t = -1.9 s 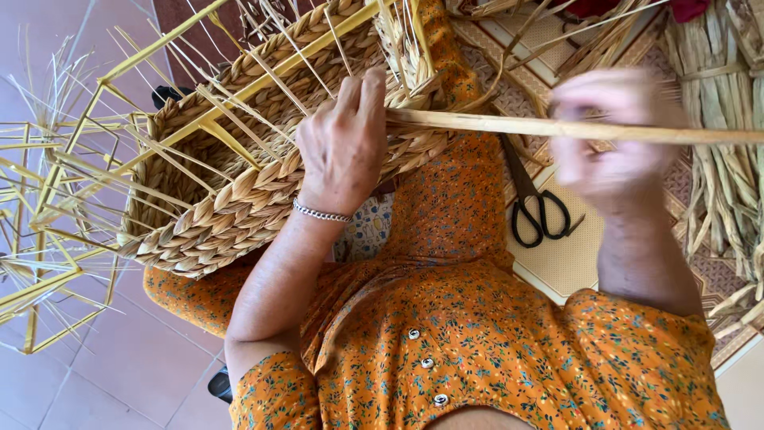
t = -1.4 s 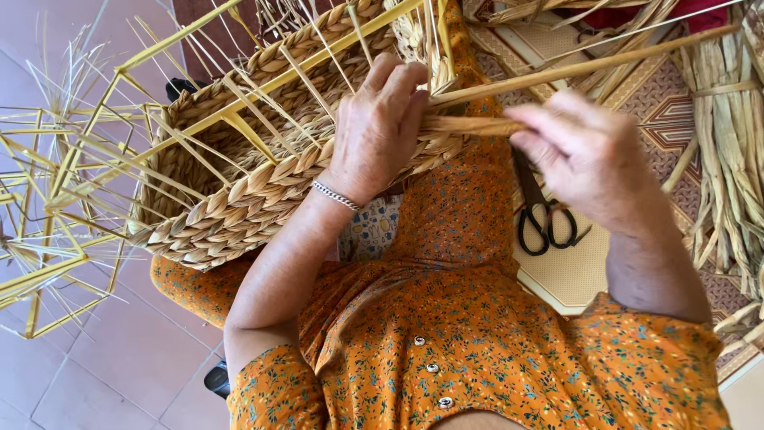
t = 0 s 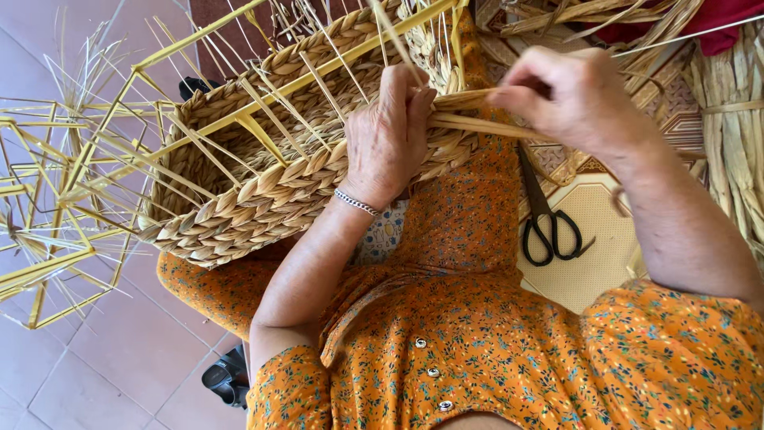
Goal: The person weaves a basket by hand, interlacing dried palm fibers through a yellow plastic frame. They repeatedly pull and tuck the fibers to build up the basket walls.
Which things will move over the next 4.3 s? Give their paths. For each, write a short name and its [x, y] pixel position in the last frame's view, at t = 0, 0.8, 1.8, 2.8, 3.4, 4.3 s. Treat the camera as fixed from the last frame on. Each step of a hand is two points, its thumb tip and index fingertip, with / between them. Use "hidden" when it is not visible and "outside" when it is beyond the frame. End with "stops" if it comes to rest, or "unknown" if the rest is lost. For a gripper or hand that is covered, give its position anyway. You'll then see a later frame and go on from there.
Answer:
woven basket with yellow frame: [304, 141] [312, 136] [314, 134] [306, 69] [254, 23] [268, 94]
left hand: [428, 90]/[411, 79] [452, 124]/[459, 92] [457, 75]/[448, 69] outside [177, 90]/[182, 94] [192, 154]/[208, 168]
right hand: [497, 106]/[520, 94] [615, 112]/[564, 105] [502, 49]/[509, 26] outside outside [344, 88]/[365, 44]

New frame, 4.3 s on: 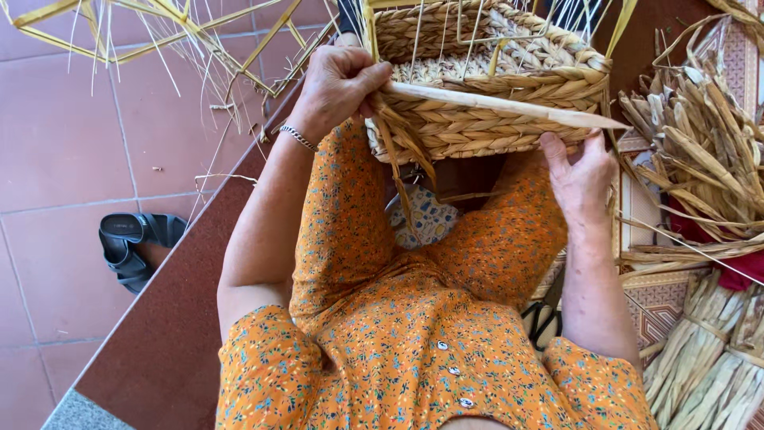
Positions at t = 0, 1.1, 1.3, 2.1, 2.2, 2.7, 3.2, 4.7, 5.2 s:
woven basket with yellow frame: [489, 84] [456, 100] [453, 104] [447, 104] [463, 95] [494, 75] [480, 56] [473, 64] [473, 58]
dried palm fiber strand: hidden hidden hidden [647, 120] [622, 105] [574, 138] [540, 105] [485, 82] [462, 78]
left hand: [387, 66]/[382, 88] [350, 100]/[341, 115] [322, 95]/[321, 106] [336, 100]/[336, 103] [350, 104]/[348, 97] [389, 92]/[396, 84] [384, 82]/[399, 70] [416, 71]/[417, 35] [433, 105]/[417, 89]
right hand: [537, 132]/[575, 117] [426, 130]/[447, 148] [431, 201]/[428, 197] [651, 117]/[654, 109] [633, 109]/[635, 103] [437, 104]/[441, 93] [413, 77]/[417, 79] [478, 76]/[480, 70] [461, 62]/[464, 59]

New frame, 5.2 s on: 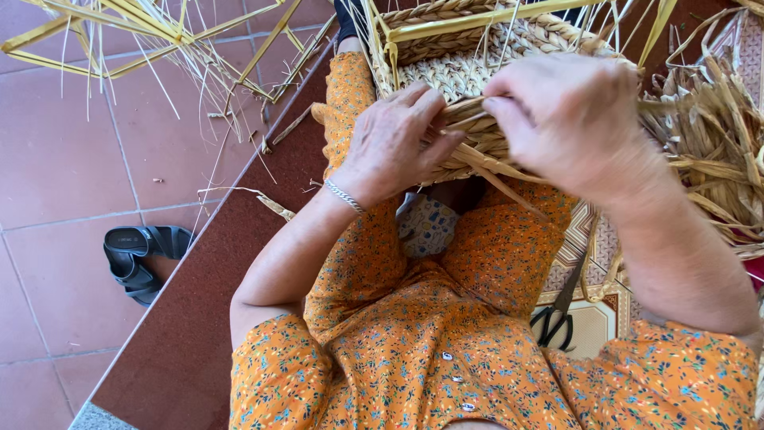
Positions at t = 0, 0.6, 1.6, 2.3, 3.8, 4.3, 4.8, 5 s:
woven basket with yellow frame: [501, 84] [507, 92] [505, 109] [494, 102] [503, 101] [503, 112] stops
dried palm fiber strand: [489, 110] [597, 127] hidden hidden hidden hidden hidden hidden
left hand: [450, 134]/[431, 116] [421, 136]/[423, 124] [433, 124]/[460, 98] [444, 136]/[455, 111] [459, 134]/[483, 87] [465, 120]/[474, 105] [459, 125]/[465, 111] [463, 128]/[456, 116]
right hand: [488, 91]/[492, 87] [448, 109]/[469, 99] [497, 164]/[511, 144] [496, 118]/[508, 95] [534, 112]/[532, 104] [486, 92]/[488, 80] [502, 53]/[486, 53] [503, 57]/[489, 51]

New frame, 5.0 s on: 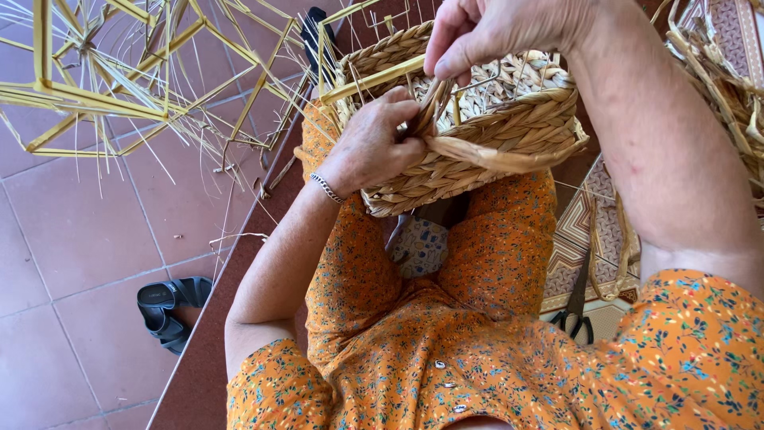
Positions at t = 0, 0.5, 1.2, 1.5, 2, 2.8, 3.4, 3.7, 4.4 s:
woven basket with yellow frame: [460, 119] [455, 110] [453, 114] [451, 114] [454, 115] [453, 105] [450, 100] [450, 102] [452, 91]
left hand: [422, 144]/[415, 134] [430, 125]/[426, 114] [424, 121]/[422, 110] [421, 120]/[425, 105] [427, 112]/[424, 100] [292, 49]/[304, 53] [415, 89]/[430, 77] [431, 108]/[458, 103] [380, 40]/[352, 26]
right hand: [442, 72]/[430, 68] [453, 120]/[479, 95] [467, 128]/[488, 106] [450, 121]/[458, 116] [476, 111]/[489, 112] [718, 131]/[727, 109] [438, 142]/[443, 115] [438, 133]/[443, 111] [437, 148]/[440, 125]

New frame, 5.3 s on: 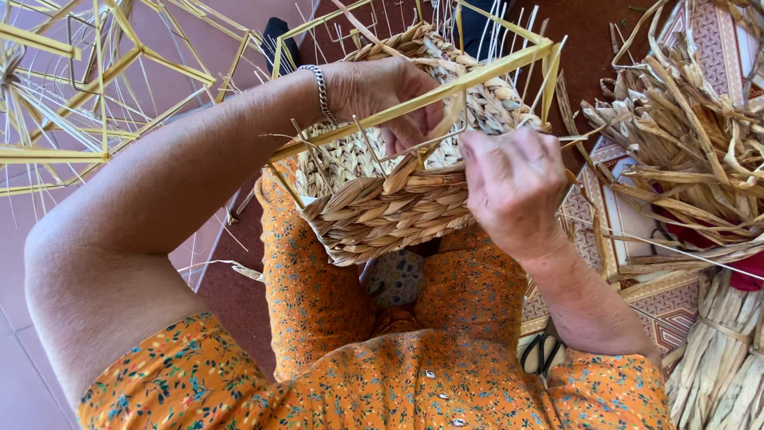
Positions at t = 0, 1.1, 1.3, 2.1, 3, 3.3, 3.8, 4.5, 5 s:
woven basket with yellow frame: [412, 149] [424, 160] [404, 148] [399, 162] [392, 150] [385, 146] [402, 142] [408, 165] [409, 143]
left hand: [420, 147]/[430, 139] [287, 123]/[283, 121] [270, 104]/[266, 103] [356, 152]/[352, 138] [402, 170]/[436, 151] [428, 197]/[429, 168] [409, 186]/[409, 186] [402, 175]/[403, 173] [397, 176]/[401, 169]
right hand: [456, 145]/[468, 128] [496, 202]/[527, 221] [475, 221]/[503, 235] [559, 194]/[577, 191] [435, 205]/[440, 186] [440, 171]/[440, 159] [438, 157]/[462, 152] [526, 222]/[530, 231] [550, 91]/[569, 83]

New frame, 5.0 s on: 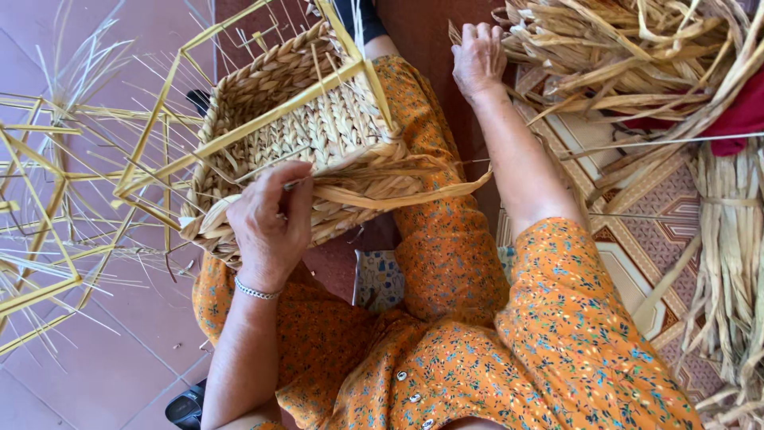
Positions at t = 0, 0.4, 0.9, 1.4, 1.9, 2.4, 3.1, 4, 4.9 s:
dried palm fiber strand: [456, 36] [440, 41] [436, 121] [436, 126] [418, 132] [423, 142] [380, 146] [413, 161] [402, 112]
left hand: [305, 178]/[302, 170] [311, 174]/[305, 166] [325, 191]/[319, 187] [319, 147]/[284, 120] [343, 143]/[343, 91] [361, 143]/[348, 129] [348, 130]/[342, 125] [352, 157]/[368, 111] [370, 163]/[367, 157]
right hand: [442, 33]/[455, 16] [439, 41]/[445, 36] [334, 158]/[345, 153] [373, 192]/[386, 169] [409, 133]/[427, 121] [393, 99]/[402, 85] [388, 141]/[416, 131] [421, 171]/[414, 139] [381, 129]/[407, 102]

